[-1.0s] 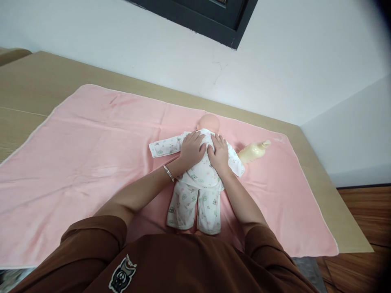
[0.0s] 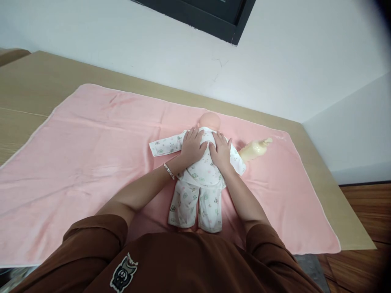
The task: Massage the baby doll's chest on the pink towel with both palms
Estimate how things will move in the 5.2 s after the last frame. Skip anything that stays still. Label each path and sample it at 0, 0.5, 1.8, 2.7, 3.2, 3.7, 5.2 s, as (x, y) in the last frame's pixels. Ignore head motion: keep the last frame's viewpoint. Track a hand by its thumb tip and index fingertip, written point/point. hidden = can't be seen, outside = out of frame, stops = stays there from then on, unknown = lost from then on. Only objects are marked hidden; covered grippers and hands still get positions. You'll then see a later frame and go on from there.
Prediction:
left hand: (206, 142)/(204, 132) (199, 138)/(202, 131) (197, 137)/(201, 131) (256, 145)/(260, 150) (248, 134)/(257, 139) (227, 142)/(233, 148) (231, 153)/(243, 151)
right hand: (210, 143)/(212, 133) (213, 142)/(215, 129) (207, 145)/(208, 134) (276, 144)/(275, 135) (268, 141)/(260, 137) (268, 138)/(261, 138) (213, 172)/(213, 143)

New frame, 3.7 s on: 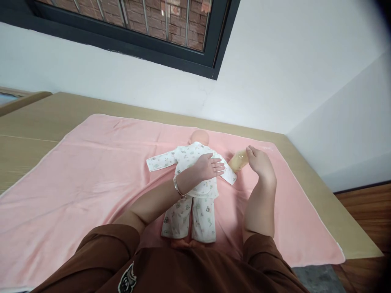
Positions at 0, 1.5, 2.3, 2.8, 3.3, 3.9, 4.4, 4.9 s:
left hand: (214, 154)/(222, 159) (214, 162)/(226, 159) (193, 144)/(212, 145) (212, 170)/(218, 160) unknown
right hand: (248, 148)/(244, 149) (198, 178)/(197, 153) (179, 202)/(182, 174) (198, 195)/(192, 169) (203, 181)/(201, 155) (179, 200)/(181, 163) (192, 169)/(189, 155) (199, 157)/(199, 149)

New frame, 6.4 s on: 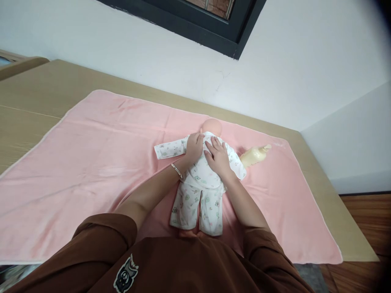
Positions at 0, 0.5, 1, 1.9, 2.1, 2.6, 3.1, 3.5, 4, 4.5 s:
left hand: (200, 135)/(205, 139) (206, 142)/(208, 138) stops
right hand: (206, 151)/(204, 143) (215, 145)/(216, 140) (215, 146)/(214, 137) (216, 147)/(214, 141) (216, 147)/(215, 140) (216, 148)/(214, 141) (216, 147)/(213, 140) (216, 147)/(215, 138) (216, 148)/(215, 143) (216, 148)/(214, 139)

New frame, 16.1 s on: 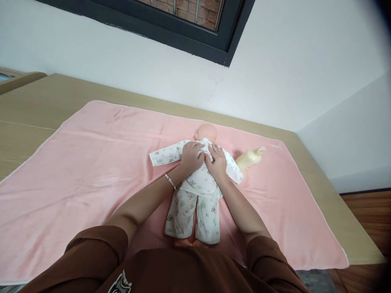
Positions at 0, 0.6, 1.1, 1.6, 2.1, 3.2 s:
left hand: (201, 152)/(204, 147) (202, 153)/(203, 147) (202, 152)/(203, 143) (202, 151)/(202, 143) (202, 150)/(202, 143) (194, 145)/(199, 142)

